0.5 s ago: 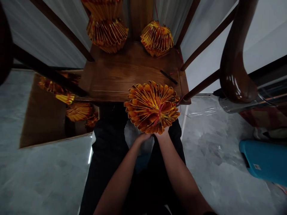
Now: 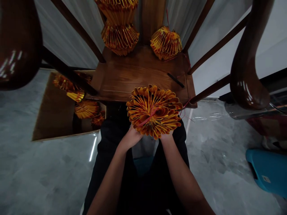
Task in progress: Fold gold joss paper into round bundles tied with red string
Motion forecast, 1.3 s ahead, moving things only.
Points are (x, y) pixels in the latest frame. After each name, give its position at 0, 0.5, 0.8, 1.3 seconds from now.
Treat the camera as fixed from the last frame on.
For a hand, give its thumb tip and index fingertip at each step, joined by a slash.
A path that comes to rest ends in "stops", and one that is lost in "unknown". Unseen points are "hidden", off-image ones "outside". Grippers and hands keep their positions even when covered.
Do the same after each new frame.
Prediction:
gold joss paper bundle with red tie: (154, 111) (153, 105) (145, 106) (144, 103)
left hand: (152, 132)/(147, 121) (141, 114)/(143, 111) (126, 111)/(136, 107) (119, 109)/(134, 103)
right hand: (168, 109)/(158, 108) (167, 115)/(160, 111) (160, 119)/(156, 113) (156, 121)/(155, 114)

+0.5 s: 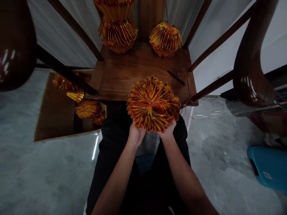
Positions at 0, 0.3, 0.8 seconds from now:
gold joss paper bundle with red tie: (153, 105) (145, 106) (144, 102)
left hand: (141, 114)/(143, 110) (126, 111)/(136, 106) (118, 110)/(134, 102)
right hand: (168, 114)/(161, 110) (160, 119)/(156, 112) (156, 120)/(155, 113)

